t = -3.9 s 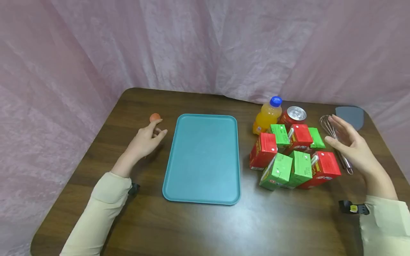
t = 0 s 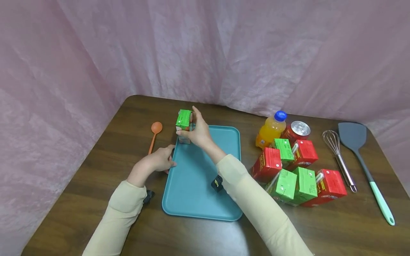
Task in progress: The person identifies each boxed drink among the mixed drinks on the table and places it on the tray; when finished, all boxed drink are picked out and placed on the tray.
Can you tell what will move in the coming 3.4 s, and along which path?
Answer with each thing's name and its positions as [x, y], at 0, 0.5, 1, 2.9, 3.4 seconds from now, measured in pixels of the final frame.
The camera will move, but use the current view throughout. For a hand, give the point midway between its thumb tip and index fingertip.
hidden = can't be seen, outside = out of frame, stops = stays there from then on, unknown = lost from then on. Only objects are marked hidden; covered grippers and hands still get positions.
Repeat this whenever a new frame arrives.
red drink carton: [327, 188] [327, 188] [327, 188] [364, 156] [312, 120]
right hand: [184, 118] [199, 132] [299, 155] [368, 153] [319, 120]

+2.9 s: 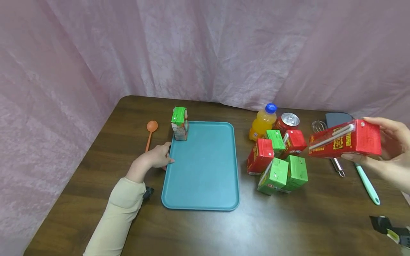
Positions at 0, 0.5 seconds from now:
red drink carton: [346, 139] [296, 106]
right hand: [350, 137] [303, 107]

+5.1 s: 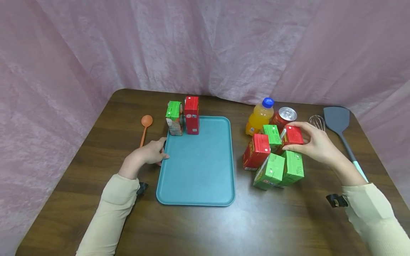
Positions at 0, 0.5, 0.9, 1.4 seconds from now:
red drink carton: [291, 138] [291, 138] [300, 127] [301, 107]
right hand: [284, 137] [284, 137] [296, 125] [304, 104]

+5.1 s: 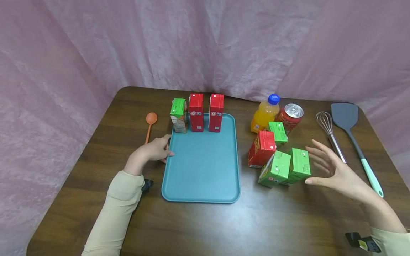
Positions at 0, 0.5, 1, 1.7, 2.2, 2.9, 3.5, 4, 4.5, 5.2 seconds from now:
green chrysanthemum tea carton: [299, 166] [300, 165] [308, 165] [331, 167] [249, 159] [183, 146] [178, 139] stops
right hand: [307, 160] [292, 164] [303, 164] [330, 166] [247, 160] [180, 143] [176, 137] [185, 138] [239, 152] [279, 164]

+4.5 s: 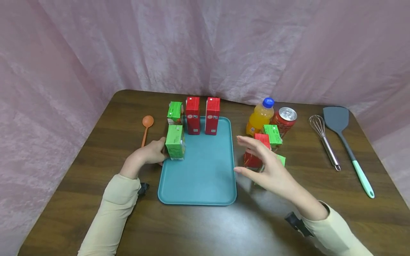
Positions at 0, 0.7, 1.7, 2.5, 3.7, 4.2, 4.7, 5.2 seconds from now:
green chrysanthemum tea carton: [281, 161] [281, 161] [272, 177] [232, 171] [196, 142] stops
right hand: [235, 154] [274, 165] [268, 176] [230, 170] [190, 136] [194, 135] [229, 143] [267, 132]

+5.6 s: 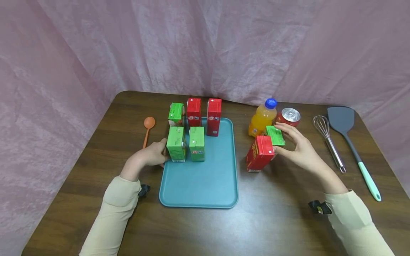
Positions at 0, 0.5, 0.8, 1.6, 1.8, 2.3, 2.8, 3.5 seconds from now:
green-topped brown drink carton: [275, 137] [276, 139] [277, 140] [303, 122] [299, 113] [233, 124] [219, 142] [217, 143]
right hand: [272, 137] [270, 137] [271, 139] [306, 124] [304, 116] [236, 123] [214, 135] [214, 136]

